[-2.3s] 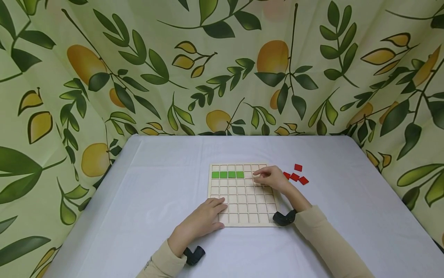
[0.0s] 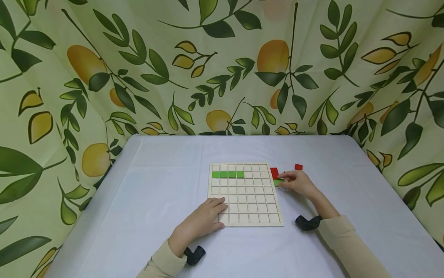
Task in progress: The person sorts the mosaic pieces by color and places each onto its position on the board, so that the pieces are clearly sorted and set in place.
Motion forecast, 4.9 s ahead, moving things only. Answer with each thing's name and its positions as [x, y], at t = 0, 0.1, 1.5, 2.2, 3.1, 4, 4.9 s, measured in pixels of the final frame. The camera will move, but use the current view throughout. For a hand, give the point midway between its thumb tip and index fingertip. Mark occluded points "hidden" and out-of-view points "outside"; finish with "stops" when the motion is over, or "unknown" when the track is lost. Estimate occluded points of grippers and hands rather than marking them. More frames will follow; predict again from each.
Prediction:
right hand: [281, 182] [282, 182] [290, 184] [291, 185] [291, 185] [289, 183] [284, 182]

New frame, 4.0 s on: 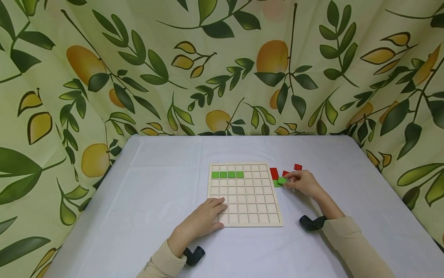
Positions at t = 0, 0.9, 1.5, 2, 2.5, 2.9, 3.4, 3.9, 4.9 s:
green square tile: [282, 181] [278, 180] [274, 178] [270, 177] [267, 176] [264, 175] [260, 175] [255, 174] [249, 174]
right hand: [288, 183] [283, 182] [279, 180] [276, 180] [272, 178] [269, 177] [265, 176] [260, 175] [254, 175]

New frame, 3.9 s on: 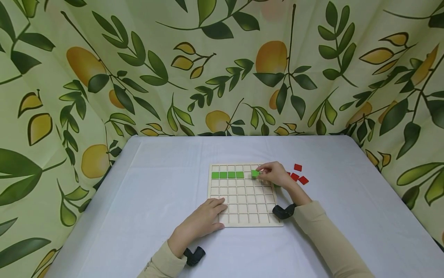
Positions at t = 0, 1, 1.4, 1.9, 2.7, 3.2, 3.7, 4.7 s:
right hand: [260, 175] [254, 175] [253, 175] [252, 175] [254, 175] [258, 177] [264, 178] [275, 183]

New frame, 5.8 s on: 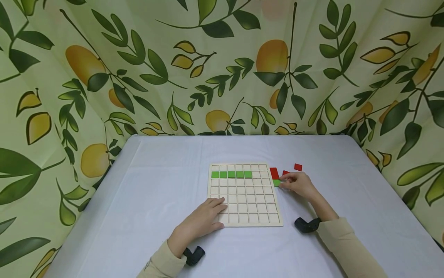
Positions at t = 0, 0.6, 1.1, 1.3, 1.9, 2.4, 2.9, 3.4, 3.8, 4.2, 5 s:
green square tile: [277, 183] [277, 183] [277, 183] [277, 183] [277, 184] [277, 185] [277, 186] [278, 185] [278, 183] [276, 181] [270, 177]

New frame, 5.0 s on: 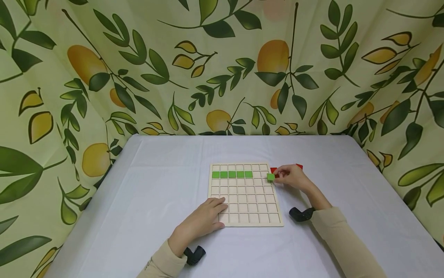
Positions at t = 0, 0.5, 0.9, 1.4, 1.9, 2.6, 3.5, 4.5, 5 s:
green square tile: [271, 177] [267, 176] [264, 175] [261, 175] [259, 173] stops
right hand: [278, 179] [274, 178] [270, 176] [267, 176] [265, 175] [263, 175] [263, 176] [274, 178] [282, 179]

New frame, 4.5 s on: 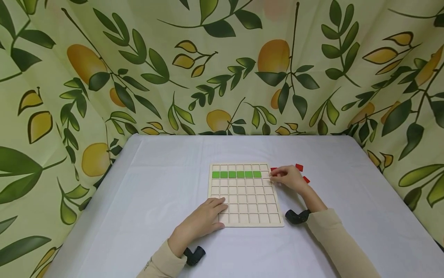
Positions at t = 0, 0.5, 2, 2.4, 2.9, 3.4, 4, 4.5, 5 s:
red square tile: hidden hidden [287, 174] [287, 174] [287, 175] [285, 176] [279, 178] [275, 178] [269, 180]
right hand: [274, 178] [283, 180] [294, 176] [294, 177] [294, 177] [291, 178] [285, 180] [281, 181] [275, 182]

